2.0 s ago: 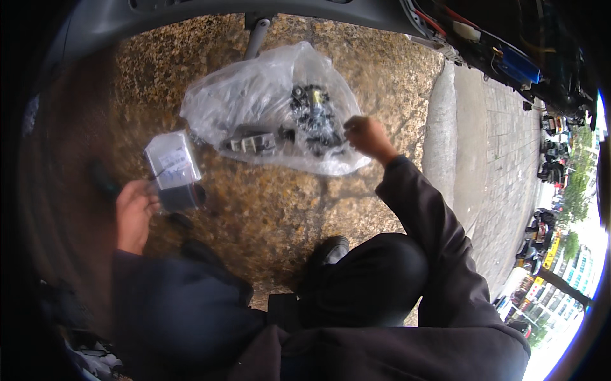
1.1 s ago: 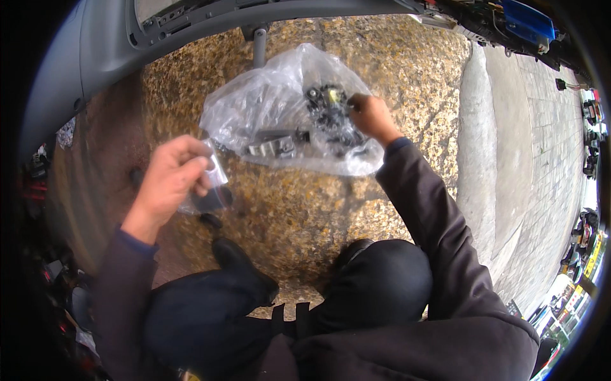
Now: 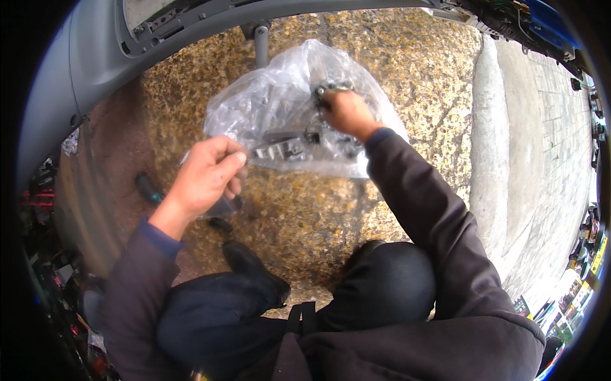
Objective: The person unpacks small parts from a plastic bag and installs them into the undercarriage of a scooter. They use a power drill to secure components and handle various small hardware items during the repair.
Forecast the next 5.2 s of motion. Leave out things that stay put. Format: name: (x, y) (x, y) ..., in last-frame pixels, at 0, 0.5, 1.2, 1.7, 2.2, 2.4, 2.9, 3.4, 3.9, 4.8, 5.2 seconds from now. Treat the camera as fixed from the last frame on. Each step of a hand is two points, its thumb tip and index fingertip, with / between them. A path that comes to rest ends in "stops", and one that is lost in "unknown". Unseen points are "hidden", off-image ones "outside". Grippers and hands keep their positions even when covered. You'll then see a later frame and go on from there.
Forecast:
left hand: (242, 155)/(245, 160) (238, 156)/(242, 159) (254, 141)/(257, 140) (259, 134)/(263, 130) (261, 129)/(265, 125) (270, 120)/(272, 111) (259, 122)/(261, 115) (255, 130)/(256, 123) (218, 157)/(221, 149) (232, 149)/(234, 140) (232, 149)/(234, 140)
right hand: (327, 109)/(326, 105) (360, 110)/(359, 107) (382, 122)/(376, 122) (356, 136)/(358, 134) (354, 139)/(357, 138) (356, 144)/(359, 142) (362, 138)/(363, 137) (368, 117)/(366, 115) (334, 86)/(333, 80) (384, 112)/(381, 109) (373, 169)/(369, 167)

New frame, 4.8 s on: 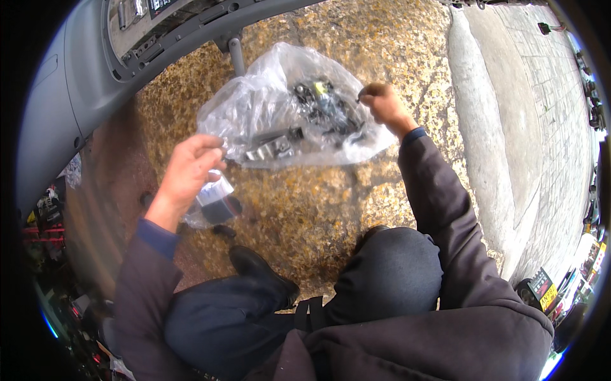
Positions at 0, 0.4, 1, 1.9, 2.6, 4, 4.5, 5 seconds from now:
small dark screw: hidden hidden hidden hidden hidden (312, 98) (322, 241) hidden
left hand: (219, 150)/(222, 144) (219, 150)/(222, 144) (218, 150)/(221, 144) (213, 158)/(216, 151) (200, 174)/(205, 167) (223, 155)/(228, 150) (300, 224)/(313, 219) unknown
right hand: (362, 98)/(359, 97) (362, 157)/(359, 155) (364, 157)/(364, 156) (312, 152)/(306, 134) (314, 94)/(317, 92) (312, 101)/(315, 97) (311, 252)/(331, 238) unknown

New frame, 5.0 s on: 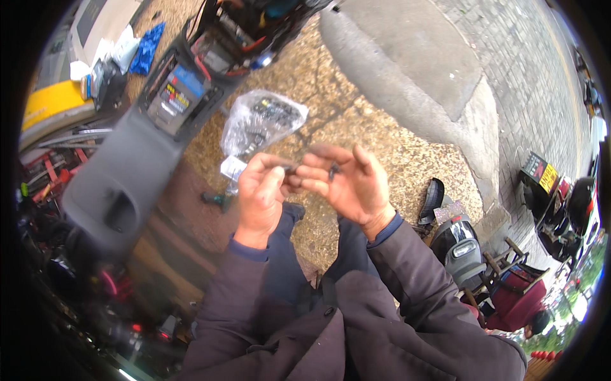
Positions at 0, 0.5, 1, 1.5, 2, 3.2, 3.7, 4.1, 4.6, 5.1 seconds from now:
small dark screw: (288, 170) (441, 75) (540, 27) hidden hidden hidden hidden hidden hidden (88, 20)
left hand: (279, 167)/(284, 163) (472, 108)/(471, 106) (547, 32)/(546, 34) unknown
right hand: (361, 144)/(314, 148) (497, 110)/(479, 82) (546, 36)/(526, 18) unknown

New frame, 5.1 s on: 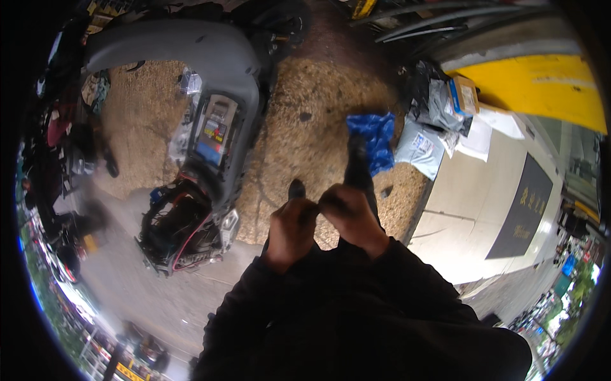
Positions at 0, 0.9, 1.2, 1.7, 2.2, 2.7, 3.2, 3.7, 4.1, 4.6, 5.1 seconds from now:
small dark screw: (325, 241) (330, 127) (331, 97) (308, 89) (288, 86) (274, 96) hidden hidden hidden (274, 94) (274, 94)
left hand: (313, 213)/(312, 208) (331, 133)/(334, 134) (332, 99)/(338, 101) (307, 90)/(312, 90) (286, 89)/(293, 90) (272, 99)/(273, 97) (267, 101)/(270, 98) (268, 99)/(267, 94) (269, 99)/(271, 97) stops
right hand: (322, 207)/(321, 205) (333, 124)/(332, 124) (333, 95)/(332, 95) (309, 87)/(309, 86) (288, 85)/(288, 84) (293, 84)/(294, 82) (301, 85)/(300, 84) (305, 84)/(305, 82) (304, 87)/(304, 85) stops

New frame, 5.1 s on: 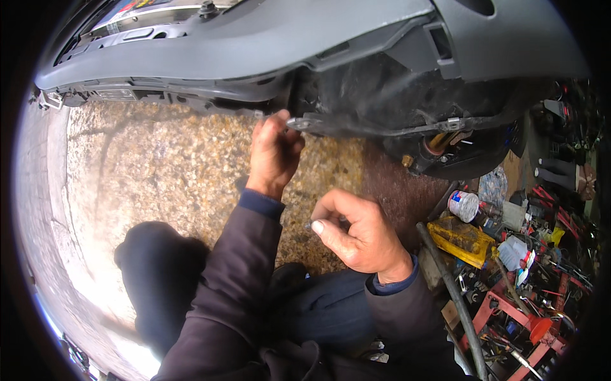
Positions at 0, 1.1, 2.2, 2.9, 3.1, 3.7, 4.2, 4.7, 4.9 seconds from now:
small dark screw: (312, 224) hidden (311, 175) (314, 174) (321, 169) (318, 161) hidden hidden hidden
left hand: (277, 117)/(281, 120) (262, 112)/(272, 117) (297, 150)/(311, 156) (307, 159)/(318, 166) (312, 161)/(321, 169) (310, 157)/(314, 163) (289, 164)/(287, 173) (308, 226)/(304, 226) (310, 229)/(302, 232)
right hand: (315, 227)/(318, 223) (319, 236)/(326, 235) (317, 180)/(322, 176) (317, 178)/(320, 175) (321, 173)/(326, 173) (320, 161)/(322, 163) (321, 150)/(323, 142) (319, 141)/(312, 132) (328, 134)/(321, 135)

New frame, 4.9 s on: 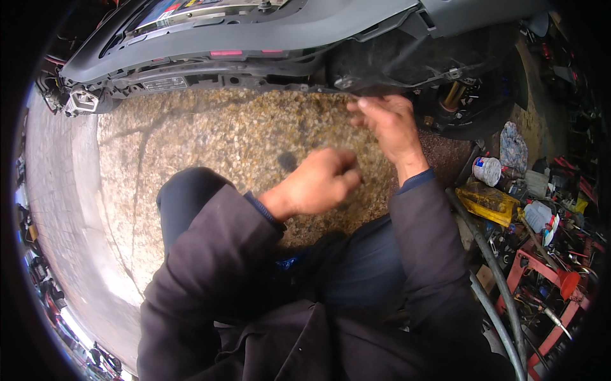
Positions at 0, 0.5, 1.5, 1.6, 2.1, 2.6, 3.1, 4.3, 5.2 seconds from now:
left hand: (357, 175)/(349, 181) (362, 179)/(353, 184) (368, 190)/(362, 192) (366, 184)/(361, 187) (347, 146)/(344, 159) (334, 138)/(324, 151) (340, 165)/(337, 176) (345, 186)/(343, 195) (344, 189)/(343, 198)
right hand: (362, 99)/(355, 101) (368, 103)/(360, 97) (372, 105)/(367, 98) (371, 106)/(368, 95) (376, 100)/(375, 100) (377, 109)/(367, 104) (340, 88)/(331, 81) unknown

